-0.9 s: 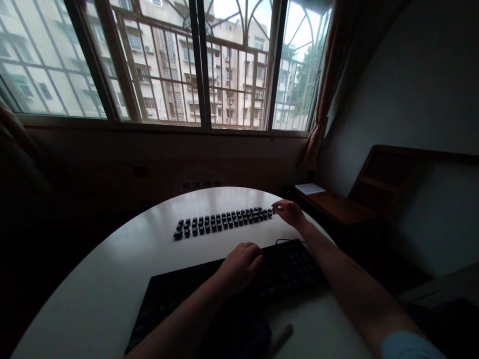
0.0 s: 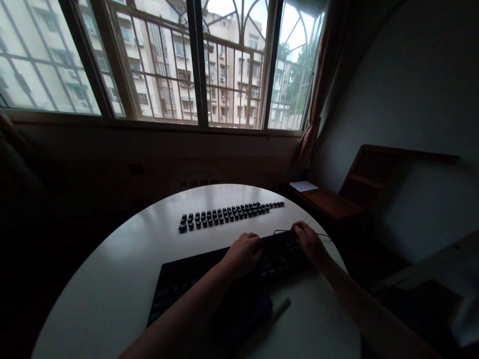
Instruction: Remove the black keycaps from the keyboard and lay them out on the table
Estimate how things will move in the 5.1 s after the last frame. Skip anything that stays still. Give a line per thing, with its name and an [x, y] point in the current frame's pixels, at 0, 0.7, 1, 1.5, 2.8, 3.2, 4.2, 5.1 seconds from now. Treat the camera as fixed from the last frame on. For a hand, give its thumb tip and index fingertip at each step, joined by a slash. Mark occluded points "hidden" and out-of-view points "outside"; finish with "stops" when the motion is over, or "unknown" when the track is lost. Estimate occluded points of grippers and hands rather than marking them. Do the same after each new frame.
wire keycap puller: [299, 228] [297, 227] [301, 228] [310, 230] [279, 246] [272, 245] [282, 208] [280, 208]
black keycap: [292, 236] [292, 236] [292, 235] [298, 232] [264, 242] [263, 239] [274, 207] [272, 207]
left hand: [260, 251]/[264, 250] [260, 251]/[265, 251] [260, 251]/[264, 251] [263, 247]/[264, 247] [265, 246]/[265, 249] [263, 241]/[266, 241] [262, 241]/[265, 240] [251, 224]/[259, 233]
right hand: [294, 226]/[292, 230] [291, 229]/[289, 234] [293, 230]/[290, 235] [304, 226]/[303, 229] [274, 250]/[266, 244] [269, 241]/[263, 239] [276, 210]/[273, 206] [273, 209]/[271, 207]

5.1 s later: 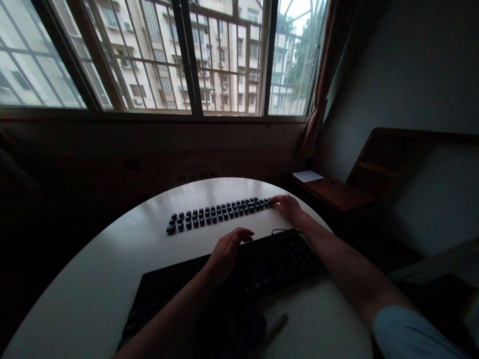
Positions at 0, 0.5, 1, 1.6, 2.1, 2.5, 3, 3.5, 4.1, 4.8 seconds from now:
wire keycap puller: [280, 203] [300, 197] [305, 229] [306, 224] [303, 231] [324, 230] [263, 245] [272, 239] [259, 241] hidden
black keycap: hidden hidden [299, 238] [299, 238] [295, 240] [302, 237] [252, 242] [248, 241] [249, 239] [276, 202]
left hand: [241, 230]/[253, 237] [253, 240]/[256, 247] [252, 241]/[256, 245] [253, 242]/[256, 245] [253, 242]/[256, 245] [252, 243]/[255, 245] [255, 243]/[258, 239] [253, 242]/[256, 243] [254, 244]/[257, 239] [246, 233]/[253, 233]
right hand: [272, 205]/[269, 203] [315, 177]/[295, 187] [300, 225]/[296, 232] [298, 225]/[296, 230] [294, 233]/[292, 237] [313, 227]/[309, 232] [264, 249]/[263, 256] [276, 244]/[258, 234] [256, 243]/[247, 239] [278, 207]/[275, 203]

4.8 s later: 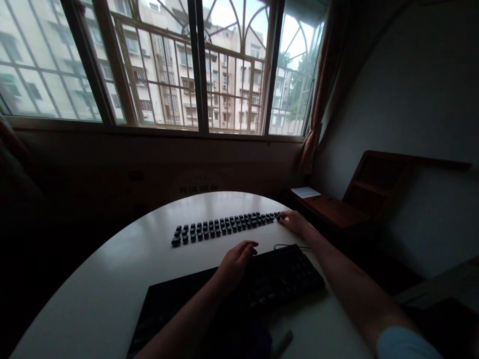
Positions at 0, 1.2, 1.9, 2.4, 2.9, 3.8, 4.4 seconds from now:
wire keycap puller: hidden hidden [297, 200] [311, 249] [309, 251] [320, 250] [326, 250]
black keycap: hidden hidden hidden [306, 261] [306, 261] [307, 252] [305, 250]
right hand: [281, 222]/[277, 218] [280, 218]/[275, 214] [298, 193]/[287, 194] [312, 235]/[306, 242] [305, 235]/[303, 244] [314, 243]/[309, 251] [320, 244]/[315, 251]

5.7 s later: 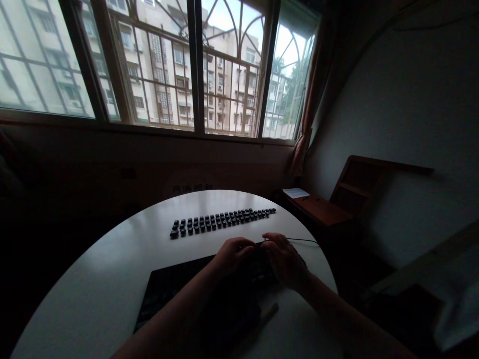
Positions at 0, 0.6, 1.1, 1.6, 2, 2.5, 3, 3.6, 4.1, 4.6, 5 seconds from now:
wire keycap puller: [266, 244] [263, 248] hidden hidden hidden [296, 200] [309, 234] [300, 240] [299, 240] [297, 237] [304, 240]
black keycap: [254, 245] [255, 244] [274, 212] [274, 213] [273, 212] [273, 212] hidden hidden hidden hidden hidden
left hand: [254, 248]/[257, 248] [255, 245]/[258, 248] [252, 239]/[255, 247] [252, 239]/[255, 249] [252, 240]/[254, 250] [253, 241]/[255, 250] [253, 242]/[255, 251] [254, 244]/[256, 251] [254, 244]/[256, 252] [254, 243]/[255, 252] [258, 256]/[259, 261]
right hand: [269, 250]/[260, 250] [260, 247]/[257, 245] [276, 214]/[275, 213] [276, 216]/[273, 214] [274, 214]/[272, 213] [293, 191]/[287, 191] [301, 233]/[300, 236] [300, 230]/[299, 238] [295, 235]/[296, 241] [290, 238]/[292, 242] [296, 235]/[297, 242]

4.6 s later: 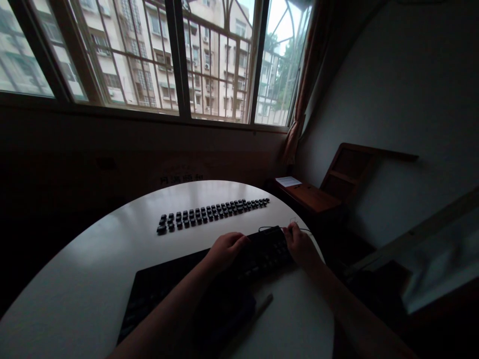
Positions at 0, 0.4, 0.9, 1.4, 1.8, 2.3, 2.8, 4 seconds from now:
wire keycap puller: [290, 227] [298, 230] [305, 232] [274, 247] [270, 249] [262, 236] [259, 232] hidden
black keycap: [286, 237] [287, 236] [288, 232] [254, 239] [250, 237] [247, 235] [246, 232] [269, 205]
left hand: [247, 237]/[248, 245] [252, 249]/[252, 254] [252, 251]/[254, 252] [250, 250]/[254, 235] [247, 241]/[250, 237] [244, 241]/[247, 235] [244, 237]/[243, 225] [235, 232]/[238, 231]
right hand: [284, 229]/[285, 232] [290, 226]/[291, 233] [298, 228]/[296, 236] [268, 244]/[265, 247] [266, 249]/[261, 253] [263, 237]/[254, 236] [253, 236]/[251, 232] [270, 205]/[273, 206]

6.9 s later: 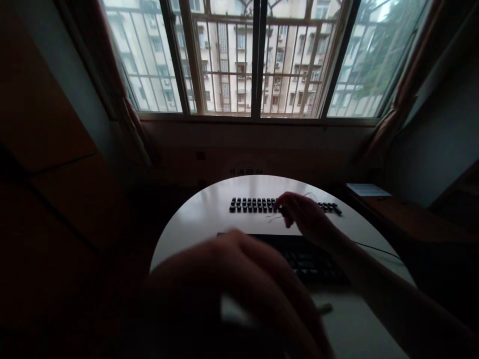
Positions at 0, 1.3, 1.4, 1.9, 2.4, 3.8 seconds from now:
wire keycap puller: [278, 214] [224, 241] [224, 242] [241, 227] hidden [236, 228]
black keycap: hidden [218, 244] [218, 244] [228, 237] [228, 233] [232, 218]
right hand: [286, 200]/[280, 211] [219, 251]/[220, 253] [219, 253]/[220, 255] [231, 230]/[229, 236] unknown

